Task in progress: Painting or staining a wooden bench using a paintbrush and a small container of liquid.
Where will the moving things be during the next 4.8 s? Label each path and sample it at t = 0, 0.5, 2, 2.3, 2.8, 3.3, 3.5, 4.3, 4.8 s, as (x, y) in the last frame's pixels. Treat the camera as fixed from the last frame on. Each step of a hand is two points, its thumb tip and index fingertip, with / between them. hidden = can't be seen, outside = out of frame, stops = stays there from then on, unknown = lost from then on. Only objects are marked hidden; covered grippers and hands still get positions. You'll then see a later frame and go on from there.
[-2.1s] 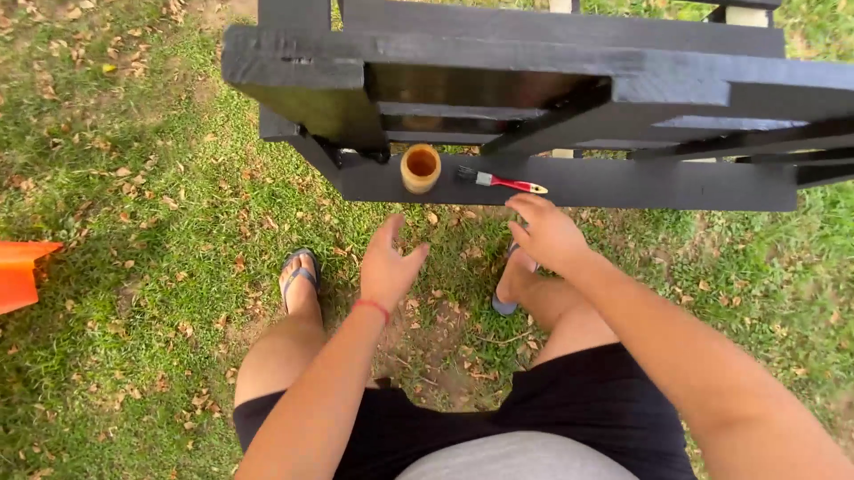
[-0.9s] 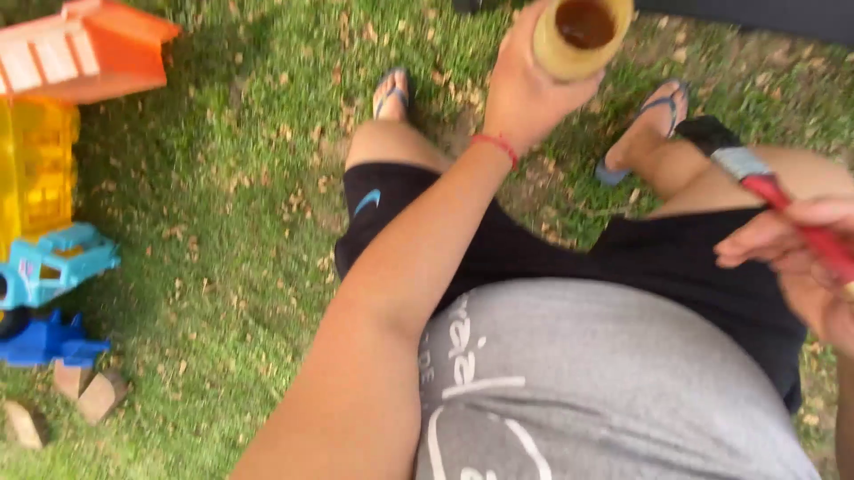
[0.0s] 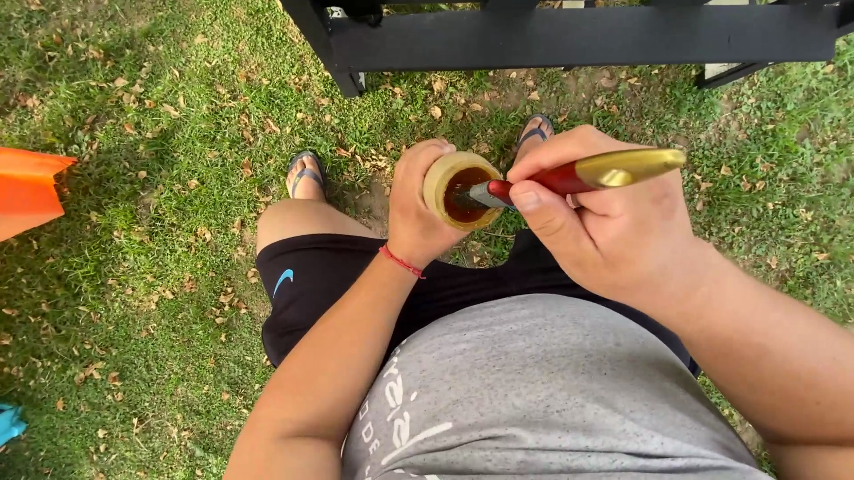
small jar of brown varnish: (462, 191) (460, 185) (483, 153) (494, 139) (507, 123) (503, 114) (502, 108) (493, 103) (484, 106)
red-handled paintbrush: (554, 180) (516, 149) (665, 80) (659, 95) (714, 86) (656, 104) (659, 106) outside outside
left hand: (491, 203)/(451, 152) (487, 197)/(447, 147) (507, 172)/(468, 117) (522, 164)/(484, 106) (535, 153)/(497, 89) (529, 141)/(500, 77) (527, 134)/(491, 70) (524, 129)/(488, 62) (507, 125)/(478, 63)
right hand: (522, 187)/(518, 172) (496, 171)/(496, 165) (611, 132)/(582, 132) (659, 114)/(632, 121) (663, 223)/(622, 193) (616, 212)/(588, 197) (627, 216)/(605, 198) (633, 24)/(617, 19) (606, 43)/(593, 28)

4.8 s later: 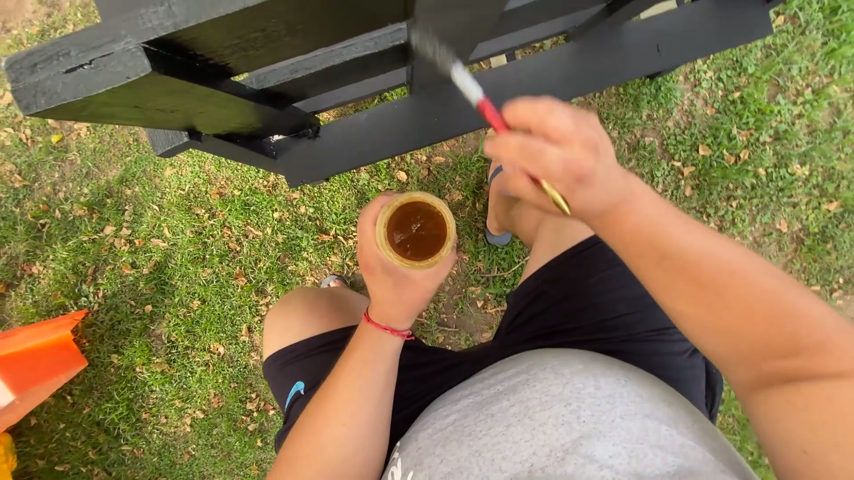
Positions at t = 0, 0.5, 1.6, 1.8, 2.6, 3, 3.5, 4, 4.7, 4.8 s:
small jar of brown varnish: (416, 231) (412, 235) (400, 246) (402, 247) (407, 242) (407, 246) (404, 249) (405, 247) (401, 256) (398, 252)
red-handled paintbrush: (491, 116) (503, 96) (472, 99) (499, 97) (490, 56) (510, 46) (550, 31) (475, 71) (574, 98) (527, 116)
left hand: (446, 236)/(397, 197) (442, 244)/(397, 203) (440, 253)/(387, 214) (441, 254)/(387, 214) (444, 254)/(394, 213) (446, 255)/(399, 216) (434, 256)/(389, 217) (434, 255)/(388, 216) (436, 261)/(390, 222) (432, 262)/(388, 224)
right hand: (512, 150)/(495, 140) (501, 149)/(490, 146) (480, 139)/(476, 152) (507, 137)/(500, 148) (500, 111)/(493, 119) (521, 96)/(511, 113) (543, 89)/(537, 89) (470, 112)/(462, 109) (569, 132)/(561, 142) (529, 150)/(522, 156)

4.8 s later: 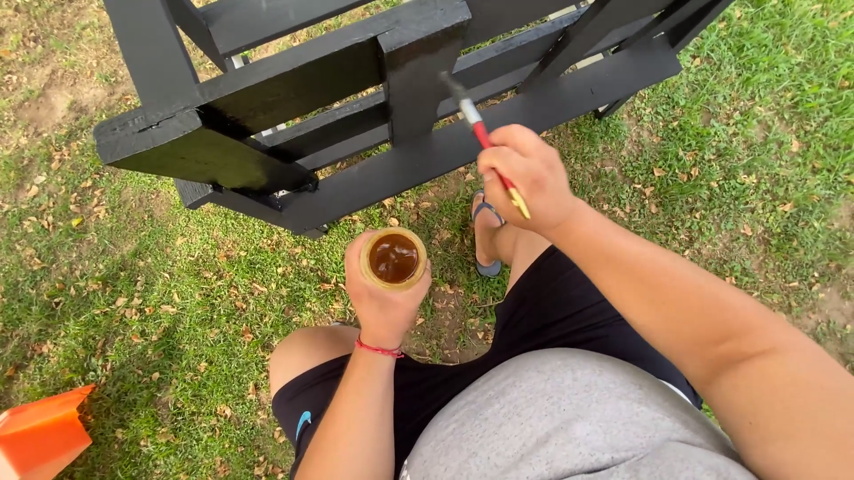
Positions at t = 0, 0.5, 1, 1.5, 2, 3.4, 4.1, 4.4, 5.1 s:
red-handled paintbrush: (484, 140) (537, 93) (502, 158) (499, 56) (501, 68) (509, 127) (470, 89) (508, 83) (461, 101)
right hand: (490, 166)/(486, 171) (534, 132)/(528, 131) (511, 169)/(514, 166) (506, 66)/(489, 78) (507, 79)/(492, 92) (513, 132)/(509, 146) (480, 105)/(482, 115) (508, 97)/(493, 111) (462, 108)/(454, 118)

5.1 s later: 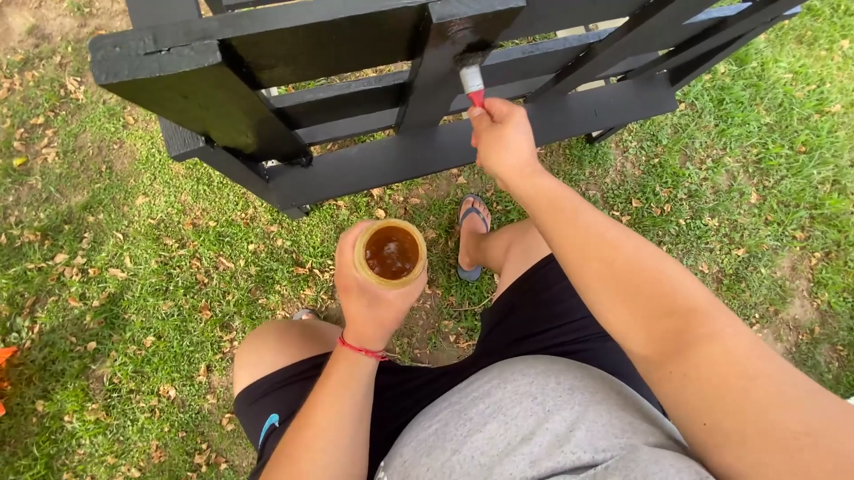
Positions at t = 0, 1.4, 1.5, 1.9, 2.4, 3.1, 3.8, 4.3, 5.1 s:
red-handled paintbrush: (478, 100) (506, 93) (500, 90) (495, 121) (495, 94) (475, 148) (471, 120) (468, 157) (480, 94)
left hand: (414, 268)/(377, 225) (436, 264)/(394, 221) (436, 261)/(395, 219) (428, 266)/(392, 223) (422, 268)/(388, 224) (425, 269)/(390, 224) (434, 265)/(387, 225) (425, 263)/(390, 217) (437, 263)/(391, 224)
right hand: (478, 108)/(467, 117) (508, 104)/(499, 109) (498, 98)/(495, 112) (497, 131)/(499, 141) (493, 100)/(481, 110) (473, 142)/(475, 162) (478, 101)/(463, 131) (475, 143)/(465, 166) (485, 95)/(468, 123)

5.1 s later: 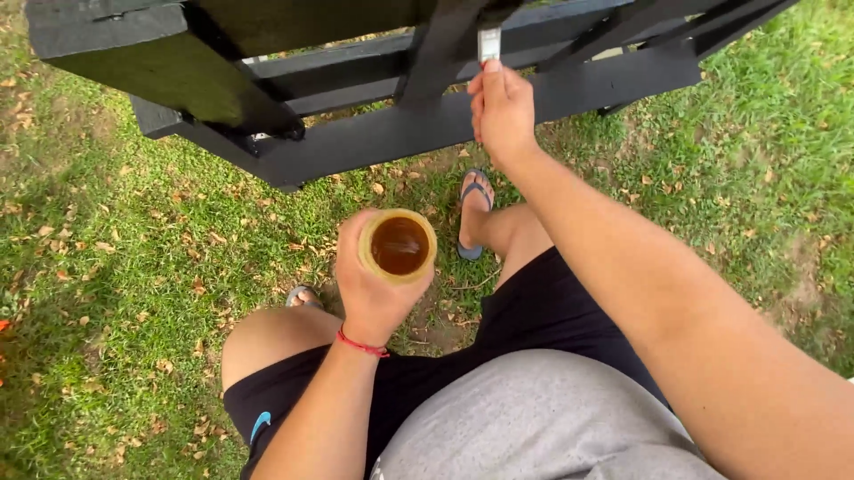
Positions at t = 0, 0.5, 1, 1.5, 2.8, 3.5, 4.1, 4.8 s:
small jar of brown varnish: (398, 247) (403, 234) (411, 234) (390, 242) (418, 247) (419, 261) (424, 253) (430, 231)
red-handled paintbrush: (490, 60) (471, 140) (525, 99) (482, 100) (545, 263) (486, 254) (534, 211) (553, 214)
left hand: (435, 253)/(385, 210) (425, 250)/(389, 199) (443, 253)/(401, 209) (428, 254)/(378, 211) (450, 263)/(397, 219) (450, 269)/(395, 227) (451, 267)/(400, 222) (459, 254)/(409, 205)
right hand: (496, 62)/(474, 93) (476, 123)/(464, 149) (528, 112)/(508, 121) (485, 109)/(472, 118) (554, 280)/(548, 254) (433, 280)/(438, 275) (504, 209)/(499, 216) (564, 198)/(556, 197)

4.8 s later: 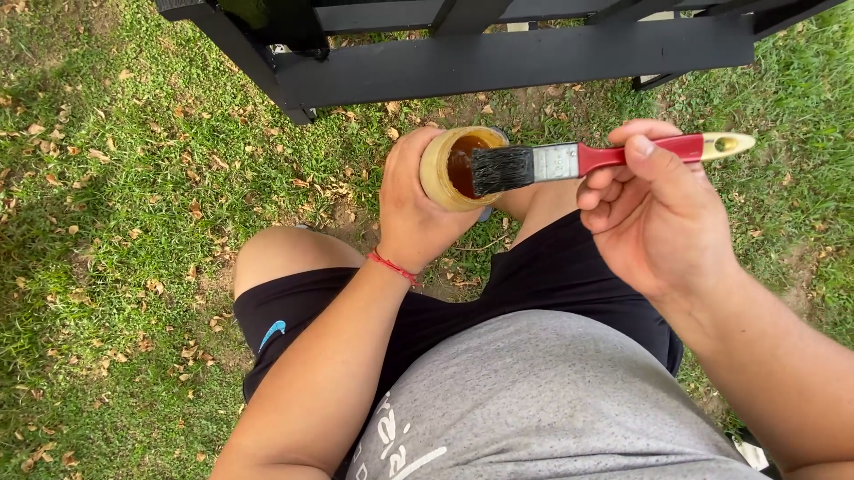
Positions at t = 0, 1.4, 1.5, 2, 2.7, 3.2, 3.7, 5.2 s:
small jar of brown varnish: (464, 168) (466, 168) (466, 168) (470, 170) (467, 162) (467, 160) (448, 156) (427, 174)
red-handled paintbrush: (611, 157) (626, 178) (622, 171) (603, 237) (567, 220) (584, 195) (555, 91) (512, 28)
left hand: (490, 197)/(447, 135) (497, 188)/(448, 130) (494, 187)/(446, 128) (495, 192)/(452, 132) (494, 184)/(452, 125) (497, 183)/(453, 122) (474, 175)/(436, 116) (462, 189)/(422, 137)
right hand: (627, 141)/(620, 137) (574, 198)/(567, 179) (585, 191)/(579, 167) (601, 270)/(589, 247) (592, 255)/(602, 233) (600, 214)/(582, 213) (567, 98)/(536, 93) (515, 19)/(496, 35)

